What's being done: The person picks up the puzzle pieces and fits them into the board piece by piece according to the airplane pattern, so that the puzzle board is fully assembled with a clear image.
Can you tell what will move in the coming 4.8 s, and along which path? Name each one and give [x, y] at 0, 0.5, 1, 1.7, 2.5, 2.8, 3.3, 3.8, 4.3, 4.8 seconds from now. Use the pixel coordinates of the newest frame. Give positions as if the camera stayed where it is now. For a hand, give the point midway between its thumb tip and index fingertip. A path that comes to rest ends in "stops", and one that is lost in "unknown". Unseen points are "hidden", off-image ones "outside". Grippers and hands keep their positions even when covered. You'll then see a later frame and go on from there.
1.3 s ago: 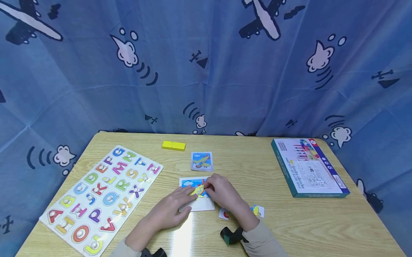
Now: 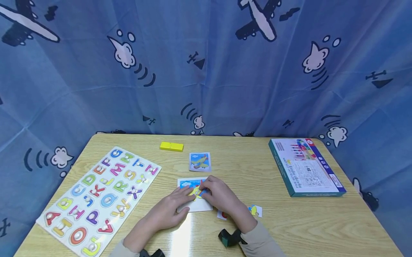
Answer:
right hand: [208, 192] [208, 192] [208, 193] [209, 192] [210, 191] [211, 190] [226, 201] [230, 213] [231, 211] [226, 207]

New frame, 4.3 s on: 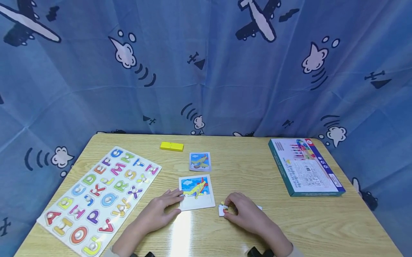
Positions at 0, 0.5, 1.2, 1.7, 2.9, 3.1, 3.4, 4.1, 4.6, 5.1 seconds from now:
white puzzle piece with red mark: [224, 211] [219, 207] [187, 203] stops
right hand: [231, 210] [226, 206] [200, 202] [195, 201] [195, 202] [195, 202] [195, 201] [210, 198] [237, 207] [246, 213]

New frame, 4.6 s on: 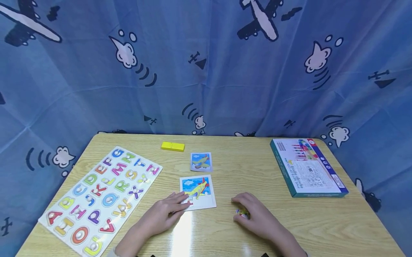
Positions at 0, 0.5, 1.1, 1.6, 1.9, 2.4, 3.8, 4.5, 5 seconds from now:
multicolored puzzle piece with airplane wheel: [242, 213] [242, 214] [239, 212] [222, 203] [206, 199] [198, 201] stops
right hand: [238, 207] [247, 214] [246, 212] [229, 202] [215, 198] [206, 199] stops

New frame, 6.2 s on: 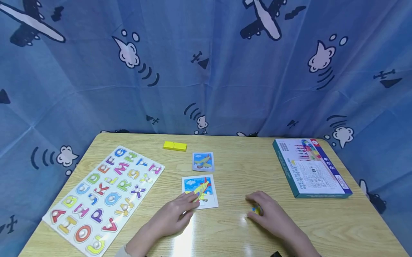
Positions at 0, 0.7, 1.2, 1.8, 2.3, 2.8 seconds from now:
white, yellow and blue corner puzzle piece: [257, 210] [259, 211] [261, 212] [263, 216] [239, 209] [210, 199]
right hand: [252, 205] [265, 211] [268, 212] [265, 212] [242, 203] [218, 194]

